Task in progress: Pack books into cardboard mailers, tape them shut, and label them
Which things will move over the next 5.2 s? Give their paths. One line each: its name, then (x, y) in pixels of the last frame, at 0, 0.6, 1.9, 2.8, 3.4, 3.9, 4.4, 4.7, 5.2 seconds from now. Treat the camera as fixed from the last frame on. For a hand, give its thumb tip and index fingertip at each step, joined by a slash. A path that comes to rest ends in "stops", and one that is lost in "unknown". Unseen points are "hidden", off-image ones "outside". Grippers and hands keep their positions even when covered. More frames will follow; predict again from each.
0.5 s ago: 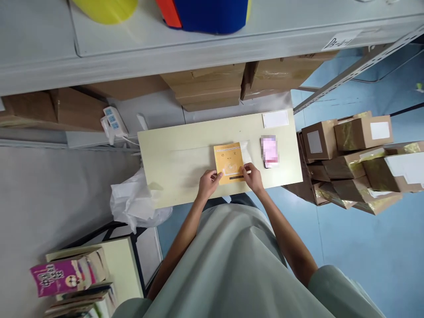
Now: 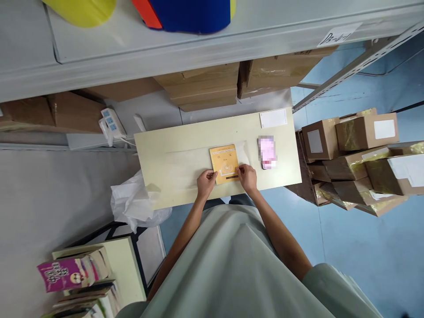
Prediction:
orange book: (225, 163) (223, 164) (216, 165) (205, 170) (192, 175) (190, 182) (190, 180) (192, 177) (187, 175)
white foam wrapping sheet: (207, 166) (208, 169) (198, 169) (185, 173) (182, 177) (182, 182) (182, 182) (187, 178) (183, 177)
left hand: (217, 172)/(215, 174) (214, 172)/(212, 169) (221, 175)/(221, 168) (209, 185)/(213, 183) (193, 189)/(199, 190) (190, 193)/(190, 183) (207, 184)/(201, 178) (211, 179)/(206, 173) (209, 180)/(204, 170)
right hand: (237, 166)/(238, 169) (248, 172)/(252, 174) (227, 161)/(219, 159) (218, 154)/(214, 154) (192, 159)/(192, 156) (190, 171)/(181, 168) (204, 170)/(190, 169) (208, 174)/(194, 168) (210, 166)/(196, 167)

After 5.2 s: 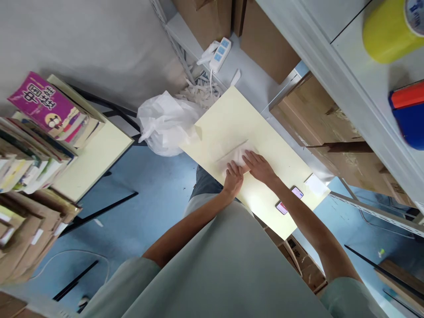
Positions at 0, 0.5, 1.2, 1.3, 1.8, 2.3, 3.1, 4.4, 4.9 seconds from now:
orange book: (238, 159) (230, 153) (229, 145) (231, 144) (229, 135) (228, 111) stops
white foam wrapping sheet: (236, 157) (230, 151) (230, 145) (233, 144) (230, 135) (229, 111) (226, 113) stops
left hand: (240, 175)/(242, 164) (215, 160)/(216, 156) (212, 148)/(214, 135) (217, 145)/(220, 134) (217, 140)/(219, 130) (215, 121)/(219, 111) (179, 175)/(184, 166) outside outside
right hand: (252, 168)/(242, 157) (246, 150)/(242, 148) (248, 150)/(253, 143) (245, 157)/(251, 151) (227, 145)/(233, 140) (227, 123)/(234, 117) (210, 177)/(211, 171) (24, 266)/(49, 248) outside/(10, 263)

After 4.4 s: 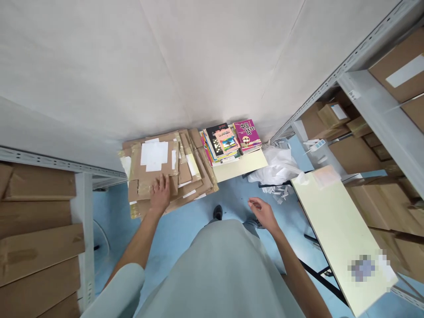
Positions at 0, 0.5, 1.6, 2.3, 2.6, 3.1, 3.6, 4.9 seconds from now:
small cardboard mailer box: (154, 165) (143, 165) outside (400, 227) (409, 222) (416, 225) (416, 237) (384, 232)
left hand: (171, 193)/(168, 176) (147, 180)/(151, 169) (363, 201)/(347, 193) (360, 208)/(350, 206) (369, 208)/(357, 208) (370, 209)/(355, 208) (373, 221)/(360, 218) (355, 213)/(353, 209)
right hand: (249, 203)/(247, 201) (247, 202)/(244, 198) (398, 253)/(387, 247) (386, 244)/(367, 236) (383, 235)/(373, 232) (399, 239)/(391, 240) (406, 239)/(394, 241) (389, 246)/(384, 240)

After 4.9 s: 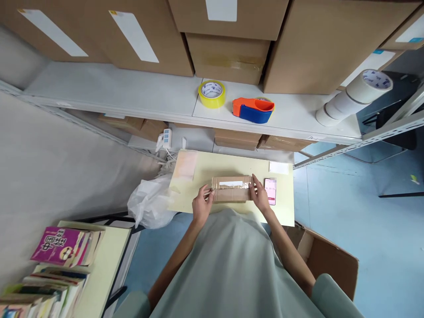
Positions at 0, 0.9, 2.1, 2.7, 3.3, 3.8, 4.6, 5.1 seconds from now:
orange and blue tape dispenser: (254, 110) (254, 110) (254, 110) (254, 110) (252, 109) (242, 130) (217, 181) (211, 200)
left hand: (212, 192)/(210, 187) (217, 191)/(219, 186) (209, 187)/(214, 181) (206, 159)/(210, 150) (193, 134)/(200, 125) (184, 155)/(190, 147) (175, 181)/(179, 181) (191, 192)/(198, 196)
right hand: (251, 184)/(252, 175) (252, 189)/(255, 180) (246, 185)/(249, 175) (249, 154)/(258, 136) (246, 115)/(256, 105) (235, 139)/(247, 130) (213, 189)/(217, 181) (202, 206)/(220, 201)

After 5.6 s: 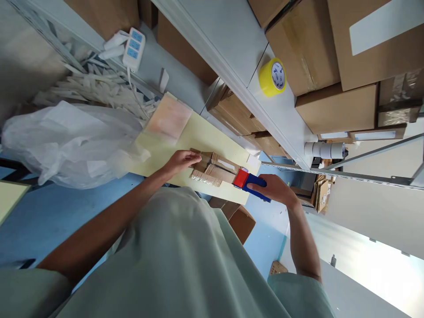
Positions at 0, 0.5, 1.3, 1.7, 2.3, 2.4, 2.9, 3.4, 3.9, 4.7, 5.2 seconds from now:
orange and blue tape dispenser: (250, 183) (239, 178) (241, 180) (246, 182) (236, 178) (236, 177) (236, 178) (248, 183) (236, 179) (253, 170) (287, 116)
left hand: (204, 159)/(200, 159) (208, 161)/(206, 162) (211, 168)/(216, 160) (209, 171)/(214, 160) (208, 169)/(208, 159) (209, 168)/(208, 158) (212, 159)/(208, 159) (207, 155)/(203, 156) (209, 156)/(204, 157) (230, 148)/(229, 142) (302, 126)/(305, 119)
right hand: (246, 185)/(258, 191) (233, 177)/(249, 183) (235, 180)/(250, 186) (242, 181)/(252, 185) (237, 179)/(242, 179) (237, 179)/(241, 177) (239, 179)/(241, 178) (250, 184)/(253, 187) (239, 181)/(241, 181) (258, 173)/(260, 175) (293, 128)/(300, 119)

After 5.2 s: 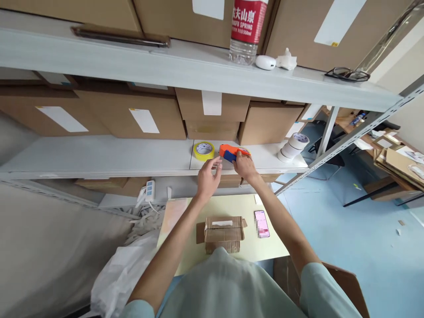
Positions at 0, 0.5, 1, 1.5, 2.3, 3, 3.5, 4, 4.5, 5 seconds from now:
small cardboard mailer box: (223, 233) (223, 233) (224, 230) (224, 216) (221, 225) (221, 221) (223, 219) (224, 228) (220, 227) (216, 226)
left hand: (220, 165)/(222, 158) (201, 205)/(200, 201) (213, 231)/(210, 232) (204, 223)/(207, 222) (202, 226)/(202, 219) (204, 227)/(195, 224) (221, 230)/(222, 224) (220, 244)/(222, 241) (216, 242)/(220, 237) (181, 219)/(169, 217)
right hand: (235, 161)/(237, 152) (238, 185)/(241, 175) (234, 227)/(242, 226) (242, 217)/(243, 218) (241, 223)/(240, 222) (241, 224)/(243, 223) (234, 215)/(229, 210) (230, 215)/(230, 215) (232, 215)/(229, 216) (231, 226)/(231, 226)

